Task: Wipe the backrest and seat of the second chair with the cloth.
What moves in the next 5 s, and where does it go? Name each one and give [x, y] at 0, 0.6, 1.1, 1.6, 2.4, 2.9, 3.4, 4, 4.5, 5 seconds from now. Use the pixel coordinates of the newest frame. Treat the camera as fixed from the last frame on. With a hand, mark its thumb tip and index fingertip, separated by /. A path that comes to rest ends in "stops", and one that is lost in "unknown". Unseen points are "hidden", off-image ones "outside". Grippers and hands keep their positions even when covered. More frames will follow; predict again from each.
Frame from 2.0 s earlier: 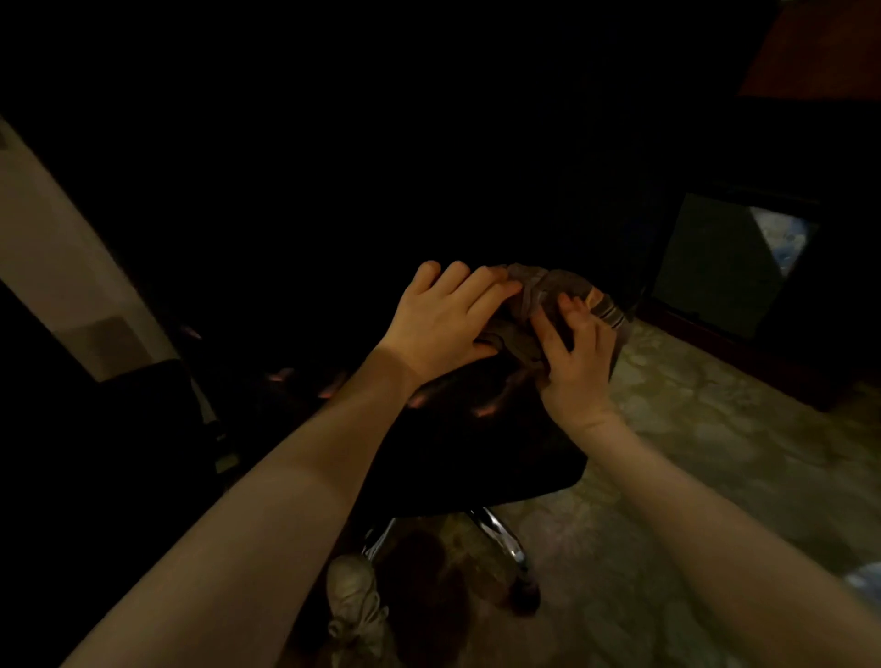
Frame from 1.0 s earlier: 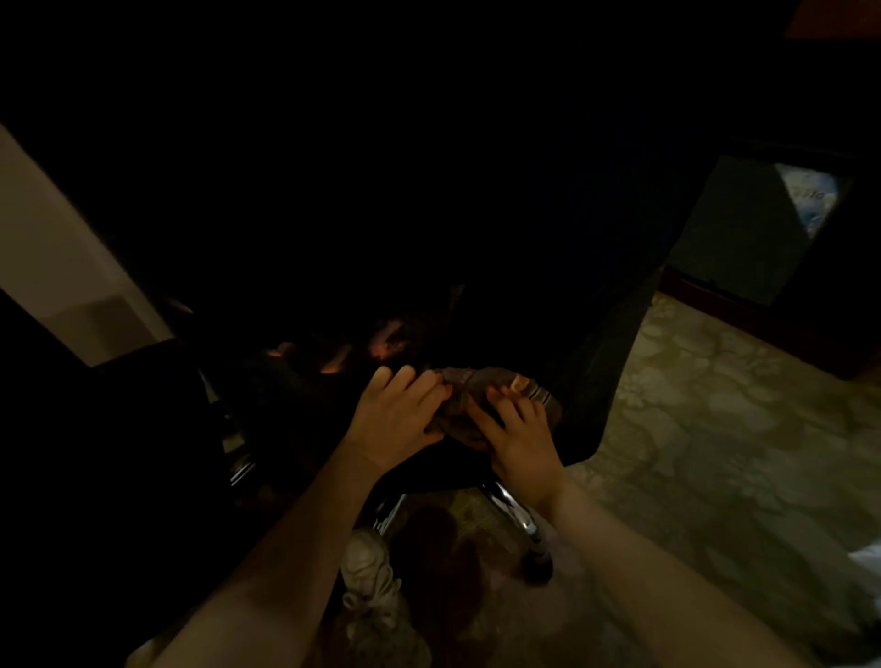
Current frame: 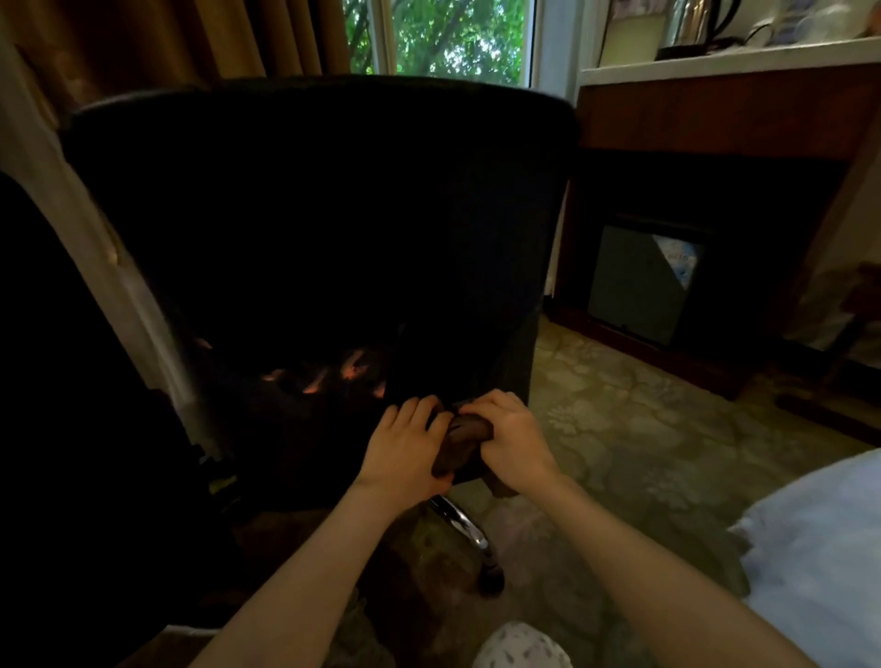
brown cloth with striped border: [464, 438] [594, 324] [524, 331] [503, 361] [464, 473] [553, 363] [509, 437] [450, 485] [410, 369] [393, 316]
left hand: [446, 495]/[440, 430] [559, 329]/[588, 299] [484, 368]/[510, 349] [465, 390]/[489, 378] [446, 460]/[466, 442] [540, 365]/[559, 352] [467, 470]/[486, 458] [426, 480]/[448, 465] [376, 392]/[387, 373] [361, 336]/[368, 325]
right hand: [486, 437]/[458, 406] [601, 361]/[606, 304] [522, 341]/[531, 321] [502, 400]/[506, 355] [462, 495]/[455, 454] [541, 374]/[547, 359] [509, 467]/[510, 436] [457, 538]/[456, 484] [434, 379]/[414, 355] [382, 364]/[386, 306]

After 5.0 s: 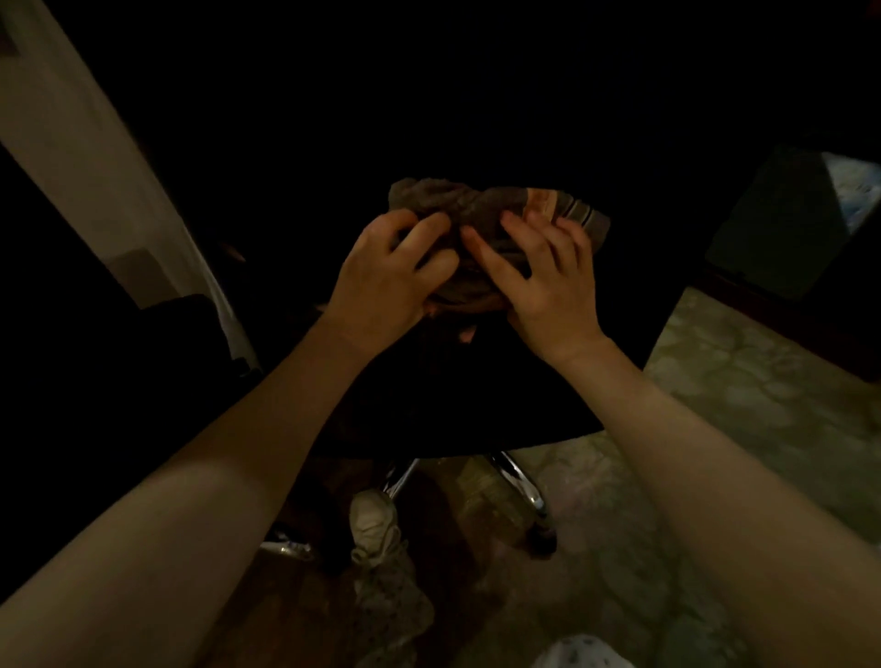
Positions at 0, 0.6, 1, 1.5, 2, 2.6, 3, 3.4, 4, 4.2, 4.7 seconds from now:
brown cloth with striped border: [482, 237] [484, 365] [489, 441] [482, 472] [399, 385] [394, 313] [424, 377] [439, 428] [443, 468] [428, 461] [339, 270]
worn black swivel chair: [440, 179] [440, 179] [440, 179] [440, 179] [440, 179] [440, 179] [440, 179] [440, 179] [440, 179] [440, 179] [475, 170]
left hand: [431, 263]/[443, 248] [436, 389]/[454, 379] [451, 458]/[470, 449] [451, 465]/[477, 441] [342, 434]/[378, 391] [346, 344]/[354, 330] [373, 410]/[392, 402] [396, 452]/[408, 445] [411, 464]/[426, 442] [394, 456]/[413, 432] [302, 327]/[277, 243]
right hand: [456, 306]/[474, 220] [492, 383]/[474, 359] [503, 461]/[480, 430] [487, 479]/[467, 443] [461, 451]/[414, 389] [437, 340]/[393, 296] [455, 398]/[423, 365] [454, 427]/[436, 409] [472, 508]/[458, 461] [467, 520]/[450, 466] [381, 272]/[348, 240]

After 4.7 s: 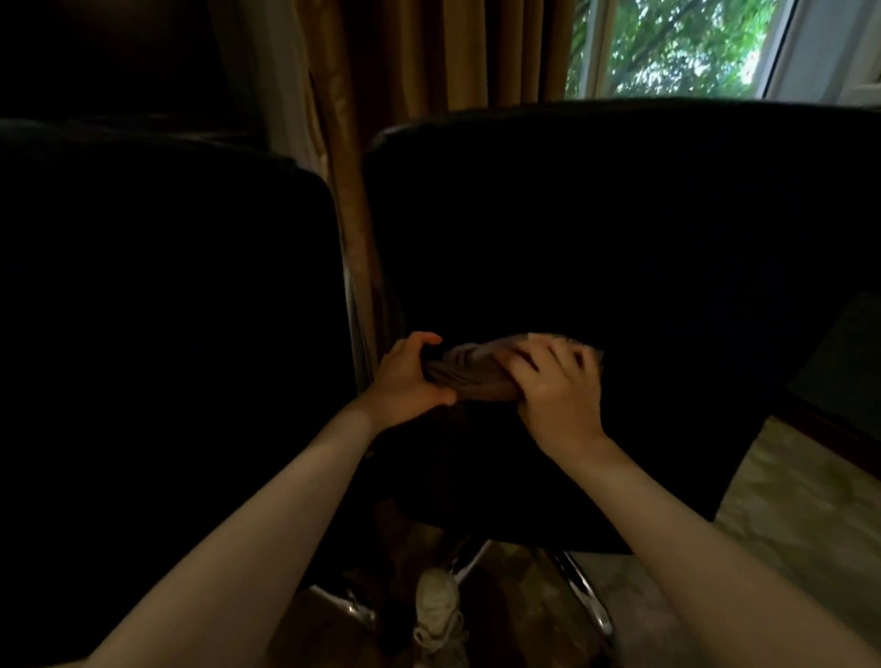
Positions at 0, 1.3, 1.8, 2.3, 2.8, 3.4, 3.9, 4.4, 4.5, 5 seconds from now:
brown cloth with striped border: [489, 368] [473, 301] [474, 306] [483, 408] [490, 487] [507, 575] [566, 440] [543, 453] [536, 479] [494, 540]
worn black swivel chair: [592, 317] [619, 320] [643, 316] [611, 316] [598, 349] [580, 371] [603, 351] [574, 365] [570, 369] [545, 372]
left hand: [462, 403]/[443, 342] [421, 322]/[405, 250] [416, 341]/[433, 282] [431, 430]/[458, 393] [446, 500]/[468, 479] [483, 578]/[475, 566] [573, 489]/[550, 412] [516, 483]/[523, 439] [500, 510]/[514, 466] [473, 598]/[477, 551]
right hand: [519, 374]/[499, 350] [487, 267]/[478, 267] [461, 307]/[450, 293] [475, 426]/[460, 395] [488, 503]/[469, 478] [537, 615]/[504, 560] [595, 449]/[590, 421] [545, 470]/[543, 437] [544, 496]/[532, 461] [512, 549]/[498, 519]

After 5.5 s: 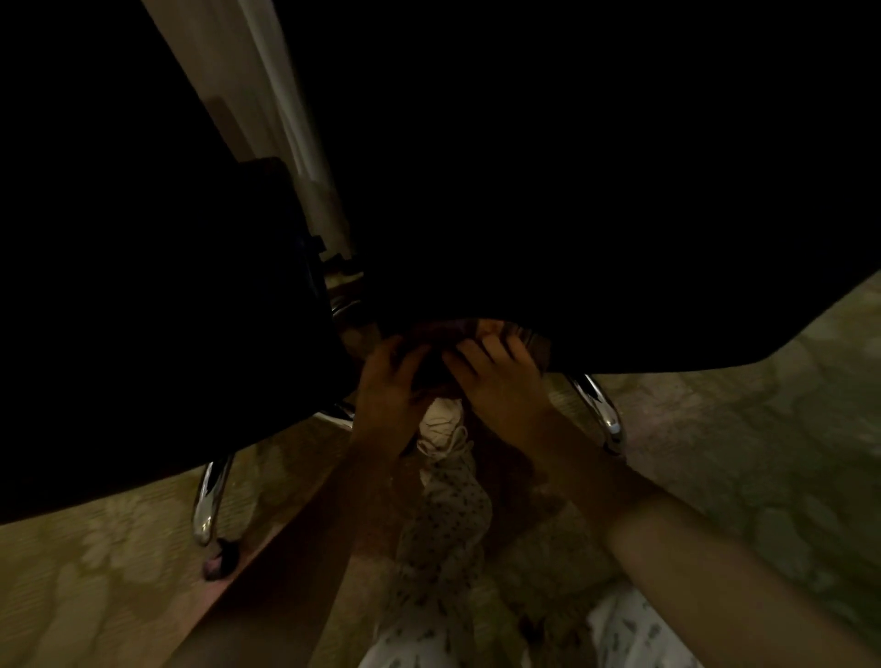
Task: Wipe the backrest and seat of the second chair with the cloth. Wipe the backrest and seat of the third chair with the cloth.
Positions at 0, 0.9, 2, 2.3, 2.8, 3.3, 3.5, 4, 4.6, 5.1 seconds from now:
brown cloth with striped border: [454, 351] [510, 398] outside outside hidden hidden hidden hidden hidden hidden
worn black swivel chair: [578, 145] [594, 132] outside stops
left hand: [435, 379]/[428, 337] [504, 413]/[501, 382] outside outside unknown
right hand: [469, 355]/[454, 343] [556, 472]/[537, 416] outside outside unknown

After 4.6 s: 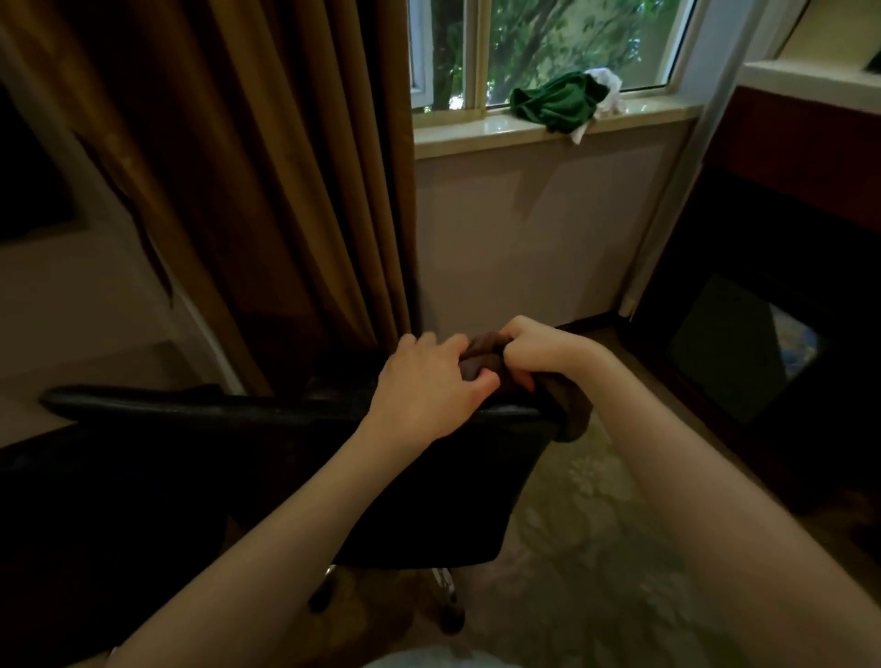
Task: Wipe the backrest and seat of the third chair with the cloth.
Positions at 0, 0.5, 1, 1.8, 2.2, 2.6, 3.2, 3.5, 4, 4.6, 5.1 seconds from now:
brown cloth with striped border: [502, 369] [488, 355] [481, 373] [480, 364] [455, 359] [354, 378] [201, 373] [146, 361] [126, 355] [324, 357] [498, 369]
worn black swivel chair: [358, 468] [358, 468] [358, 468] [358, 468] [406, 457] [382, 466] [357, 470] [358, 471] [368, 447] [436, 385] [488, 332]
left hand: [490, 364]/[463, 361] [484, 354]/[469, 352] [478, 352]/[461, 354] [452, 316]/[395, 315] [394, 383]/[375, 362] [392, 400]/[330, 379] [396, 402]/[343, 371] [425, 388]/[359, 380] [421, 381]/[382, 355] [497, 425]/[490, 390] [556, 420]/[534, 425]
right hand: [529, 382]/[498, 382] [508, 371]/[493, 369] [502, 379]/[484, 378] [492, 367]/[468, 372] [476, 373]/[450, 371] [355, 375]/[327, 374] [208, 367]/[197, 376] [160, 363]/[147, 370] [148, 365]/[121, 364] [350, 368]/[311, 369] [532, 385]/[496, 384]

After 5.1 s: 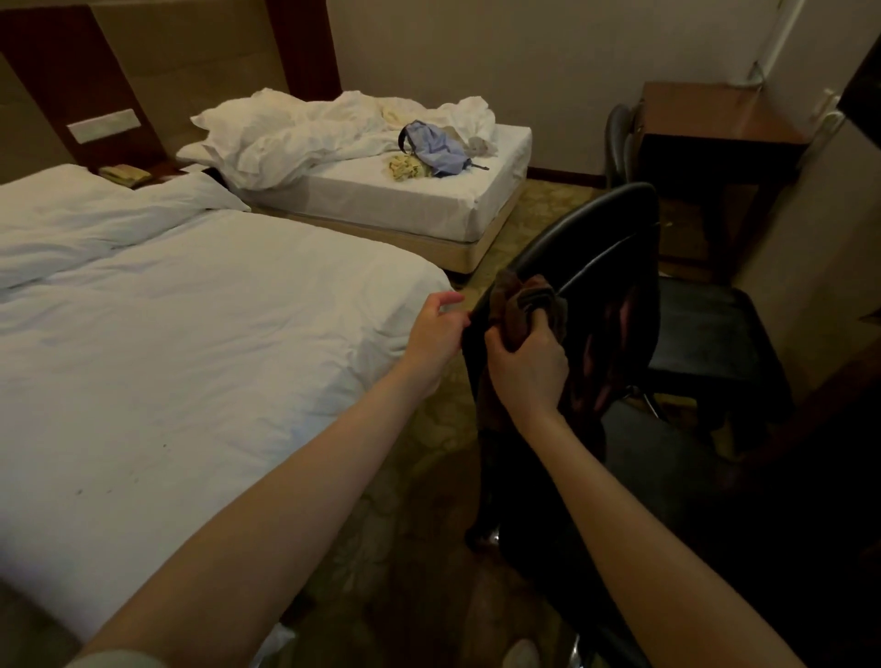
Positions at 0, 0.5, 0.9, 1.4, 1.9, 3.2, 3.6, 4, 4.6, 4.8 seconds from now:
brown cloth with striped border: [523, 314] [513, 373] [521, 413] [503, 368] [493, 440] [520, 421] [607, 294] [554, 344] [603, 344] [582, 297]
worn black swivel chair: [578, 358] [573, 354] [573, 354] [573, 354] [573, 354] [573, 354] [586, 337] [584, 327] [589, 323] [591, 316]
left hand: [461, 319]/[467, 297] [439, 335]/[441, 325] [462, 407]/[480, 383] [456, 397]/[474, 378] [460, 390]/[476, 365] [479, 368]/[461, 339] [497, 307]/[493, 269] [497, 313]/[495, 274] [540, 343]/[555, 301] [542, 348]/[547, 303]
right hand: [494, 322]/[514, 310] [468, 400]/[499, 389] [483, 437]/[505, 427] [474, 393]/[491, 382] [477, 455]/[490, 431] [528, 423]/[535, 423] [584, 302]/[614, 282] [528, 358]/[550, 335] [586, 345]/[608, 332] [560, 308]/[568, 295]

